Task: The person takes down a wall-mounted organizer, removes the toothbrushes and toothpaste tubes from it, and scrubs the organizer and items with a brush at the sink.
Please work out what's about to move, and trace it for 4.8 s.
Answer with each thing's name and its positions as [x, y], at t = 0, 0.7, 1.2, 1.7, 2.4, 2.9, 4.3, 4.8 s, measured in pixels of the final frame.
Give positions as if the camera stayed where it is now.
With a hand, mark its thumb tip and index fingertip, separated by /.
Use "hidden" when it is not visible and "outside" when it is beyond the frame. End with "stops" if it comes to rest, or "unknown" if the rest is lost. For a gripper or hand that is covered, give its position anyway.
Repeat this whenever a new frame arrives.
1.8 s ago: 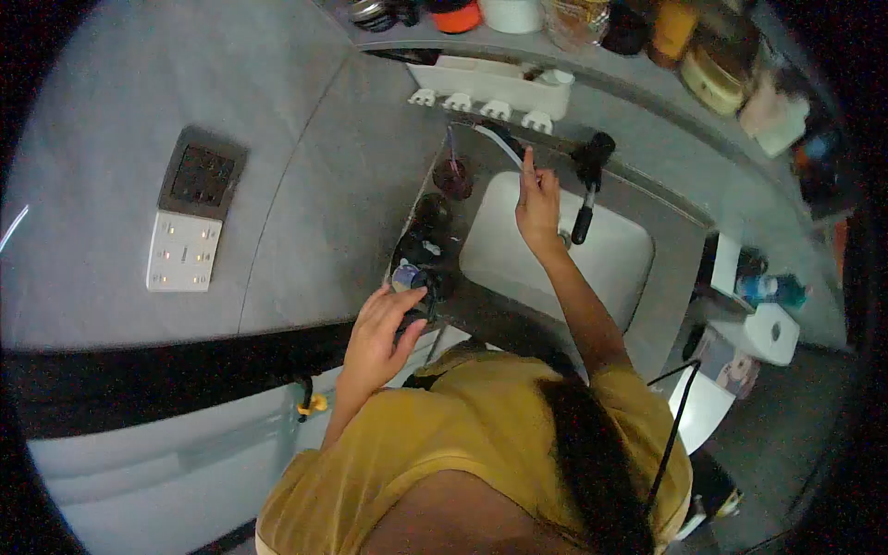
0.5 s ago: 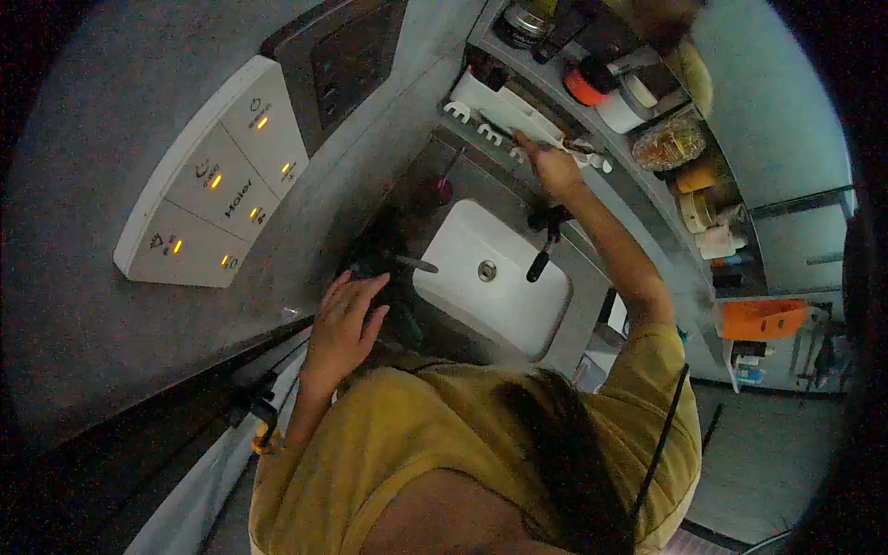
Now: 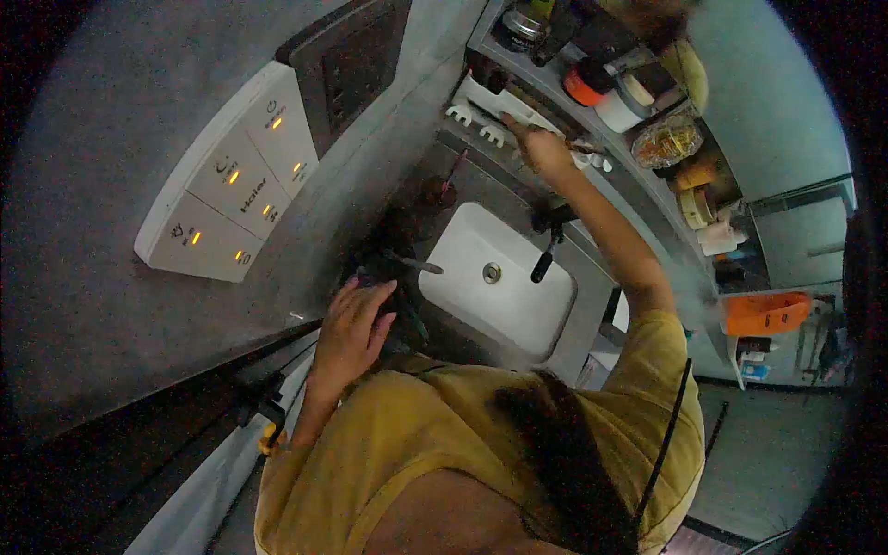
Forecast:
white-handled scrub brush with black bristles: [494, 117] [485, 121] [492, 125] [494, 126] [495, 121] [539, 209] [522, 286] [520, 276]
left hand: [388, 314]/[391, 284] [384, 312]/[385, 282] [394, 299]/[397, 269] [389, 303]/[389, 270] [398, 305]/[400, 271] [422, 301]/[427, 279] [506, 196]/[511, 195] [463, 118]/[463, 123]
right hand: [533, 149]/[508, 116] [515, 142]/[492, 117] [516, 145]/[490, 117] [525, 148]/[496, 122] [530, 148]/[516, 133] [555, 233]/[550, 224] [538, 260]/[528, 250] [531, 258]/[518, 254]

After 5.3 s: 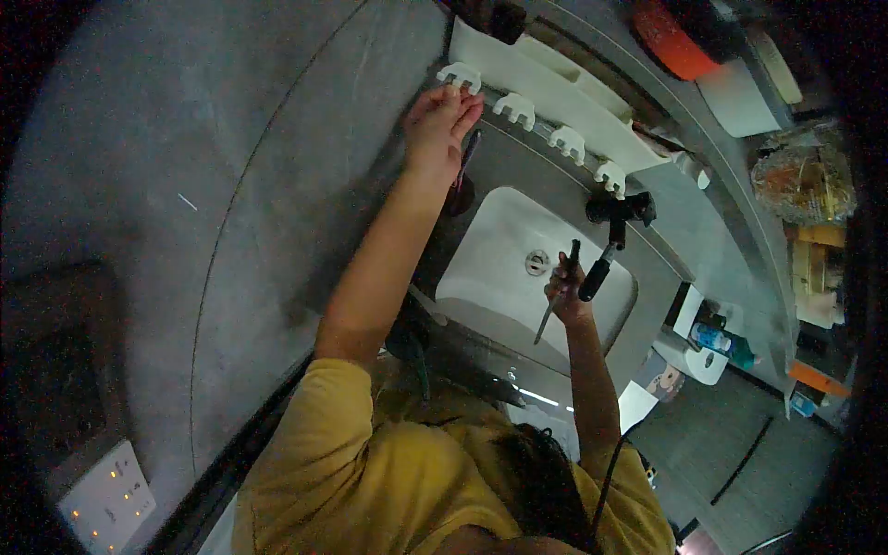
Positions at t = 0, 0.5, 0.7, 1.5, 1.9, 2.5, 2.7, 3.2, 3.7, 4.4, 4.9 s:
white-handled scrub brush with black bristles: [561, 284] [556, 286] [558, 288] [575, 324] [609, 332] [568, 176] [577, 179] [589, 188] [591, 187] [542, 146] [514, 142]
left hand: [452, 89]/[455, 91] [473, 88]/[481, 94] [469, 89]/[477, 94] [631, 247]/[648, 218] [588, 254]/[602, 227] [513, 133]/[548, 139] [511, 131]/[549, 136] [532, 132]/[554, 141] [531, 156]/[545, 156] [478, 121]/[489, 137] [429, 124]/[441, 140]
right hand: [577, 263]/[562, 256] [569, 262]/[557, 259] [574, 264]/[561, 267] [595, 289]/[577, 283] [616, 346]/[616, 328] [584, 198]/[584, 182] [586, 200]/[589, 194] [596, 206]/[600, 198] [588, 208]/[591, 195] [549, 175]/[547, 151] [496, 166]/[492, 131]

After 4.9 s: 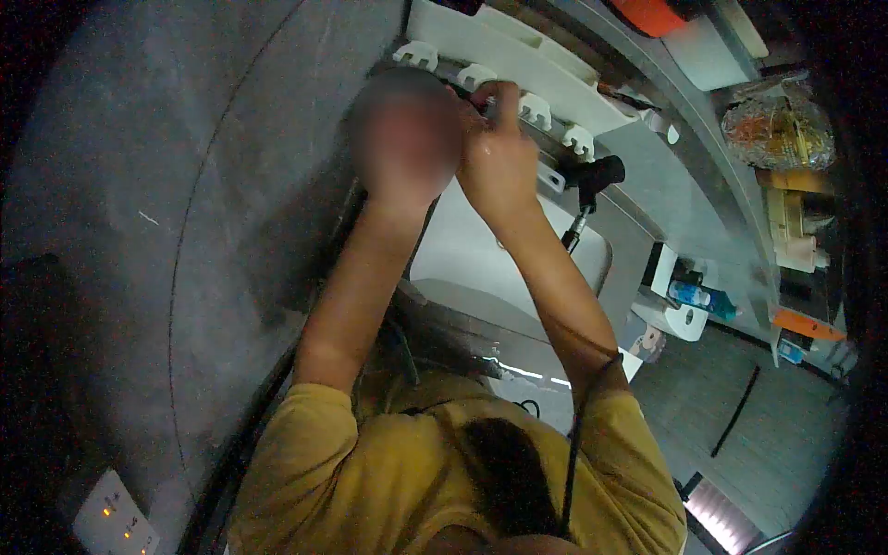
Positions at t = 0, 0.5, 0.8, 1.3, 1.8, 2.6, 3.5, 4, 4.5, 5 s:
white-handled scrub brush with black bristles: [480, 111] [432, 64] [429, 84] [452, 52] [486, 32] [621, 142] [625, 351] [658, 208] [594, 164] [597, 165]
white toothbrush organizer: [516, 69] [516, 69] [516, 69] [516, 69] [516, 69] [516, 69] [516, 69] [515, 62] [528, 72] [538, 69]
left hand: [391, 100]/[405, 115] [402, 81]/[423, 77] [403, 88]/[421, 88] [417, 100]/[407, 85] [396, 199]/[388, 181] [435, 306]/[429, 283] [571, 345]/[572, 333] [425, 26]/[403, 21] [471, 8]/[400, 14] [472, 3]/[403, 1]
right hand: [464, 137]/[457, 102] [457, 103]/[456, 79] [456, 116]/[455, 95] [498, 78]/[489, 52] [526, 75]/[521, 43] [631, 177]/[634, 158] [617, 350]/[617, 339] [670, 198]/[642, 177] [641, 113]/[613, 117] [656, 116]/[634, 119]

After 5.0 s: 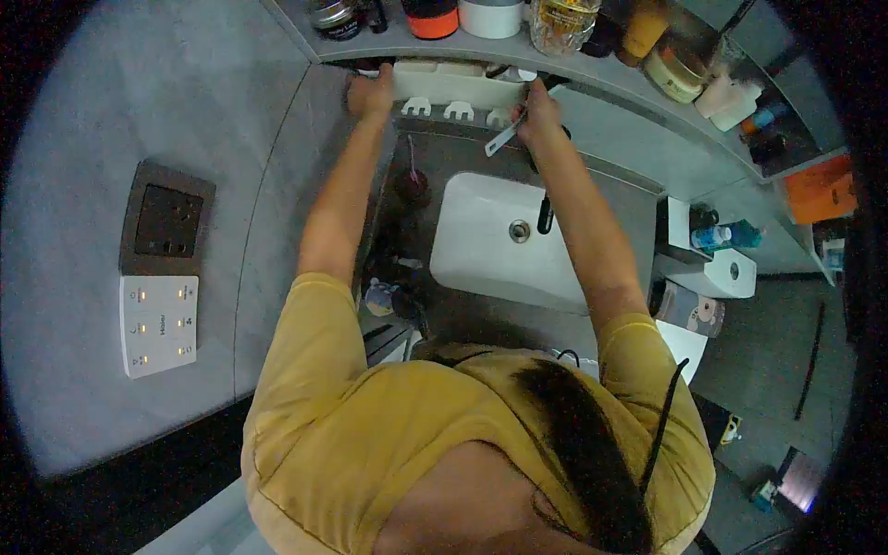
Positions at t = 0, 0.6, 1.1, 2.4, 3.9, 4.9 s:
white-handled scrub brush with black bristles: [513, 130] [510, 129] [517, 136] [597, 248] [594, 257] [601, 267]
white toothbrush organizer: [455, 86] [454, 84] [457, 85] [522, 186] [529, 245] [528, 243]
yellow-orange toothpaste tube: hidden hidden hidden [611, 200] [569, 249] [574, 251]
blue and white toothpaste tube: hidden hidden hidden [623, 231] [581, 266] [585, 264]
left hand: [389, 65]/[356, 78] [390, 63]/[362, 74] [392, 59]/[367, 75] [467, 174]/[450, 162] [497, 241]/[482, 233] [575, 264]/[572, 242]
right hand: [535, 74]/[527, 86] [541, 72]/[519, 74] [540, 74]/[521, 90] [624, 209]/[606, 202] [581, 251]/[570, 253] [581, 270]/[583, 258]

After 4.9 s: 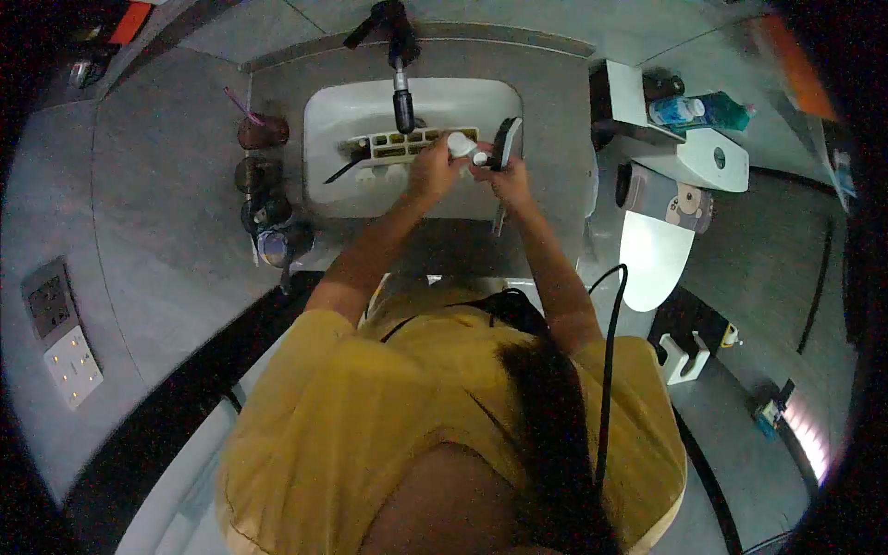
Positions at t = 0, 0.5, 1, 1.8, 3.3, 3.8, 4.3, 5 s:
white-handled scrub brush with black bristles: [505, 158] [480, 139] [543, 106] [518, 174] [442, 144] [457, 142] [438, 112] [440, 117]
yellow-orange toothpaste tube: [459, 144] [380, 161] [309, 195] [359, 125] [420, 157] [433, 157] [397, 120] [412, 132]
blue and white toothpaste tube: [480, 158] [471, 148] [456, 133] [476, 182] [451, 184] [473, 187] [425, 159] [445, 171]
left hand: [465, 161]/[454, 134] [375, 177]/[362, 164] [278, 180]/[293, 161] [341, 101]/[356, 86] [407, 117]/[414, 120] [395, 95]/[412, 100] [405, 120]/[418, 117] [407, 119]/[410, 118]
right hand: [475, 166]/[478, 150] [477, 154]/[488, 137] [516, 97]/[522, 93] [527, 141]/[505, 149] [424, 165]/[430, 142] [442, 164]/[446, 154] [422, 114]/[424, 114] [432, 132]/[431, 127]

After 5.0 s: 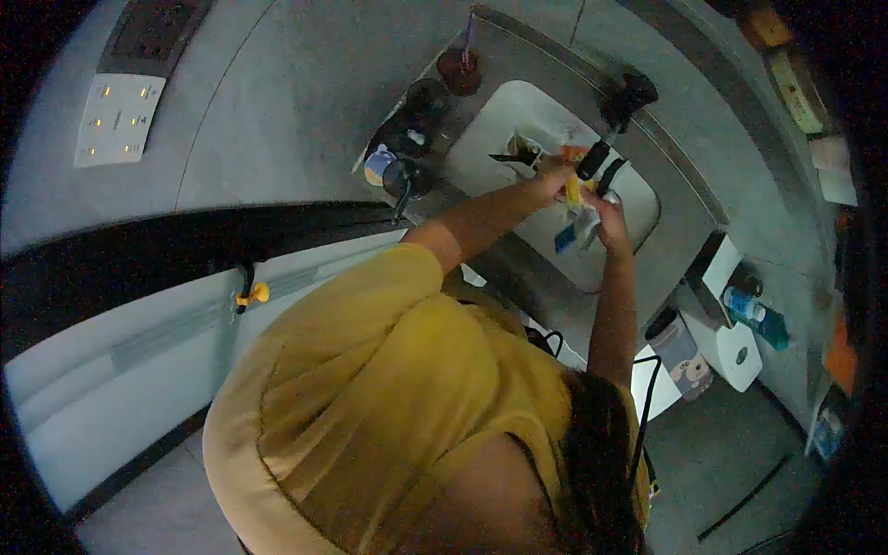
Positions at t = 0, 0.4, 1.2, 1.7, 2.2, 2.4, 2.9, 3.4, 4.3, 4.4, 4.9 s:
white-handled scrub brush with black bristles: [605, 187] [595, 203] [624, 226] [620, 220] [620, 216] [605, 213] [593, 216] stops
yellow-orange toothpaste tube: [573, 178] [558, 186] [413, 78] [419, 91] [441, 141] [450, 162] [488, 179] [468, 173] [472, 144] [482, 137] [436, 93]
blue and white toothpaste tube: [577, 228] [585, 239] [595, 252] [590, 246] [583, 211] [574, 201] [564, 206] [565, 227] [564, 224] stops
olive-brown translucent cup: [427, 100] [427, 100] [427, 100] [427, 100] [427, 100] [427, 100] [497, 172] [489, 162] [492, 151] [495, 142] [435, 99]
left hand: [585, 169]/[584, 168] [553, 157]/[541, 144] [396, 77]/[375, 62] [410, 88]/[395, 65] [499, 130]/[496, 80] [452, 110]/[442, 73] [483, 177]/[493, 162] [490, 167]/[490, 153] [497, 140]/[487, 138] [510, 130]/[498, 129] [436, 89]/[448, 89]
right hand: [592, 193]/[590, 187] [574, 219]/[591, 199] [600, 229]/[599, 231] [596, 223]/[619, 224] [610, 200]/[605, 196] [599, 192]/[596, 192] [592, 195]/[584, 196] stops

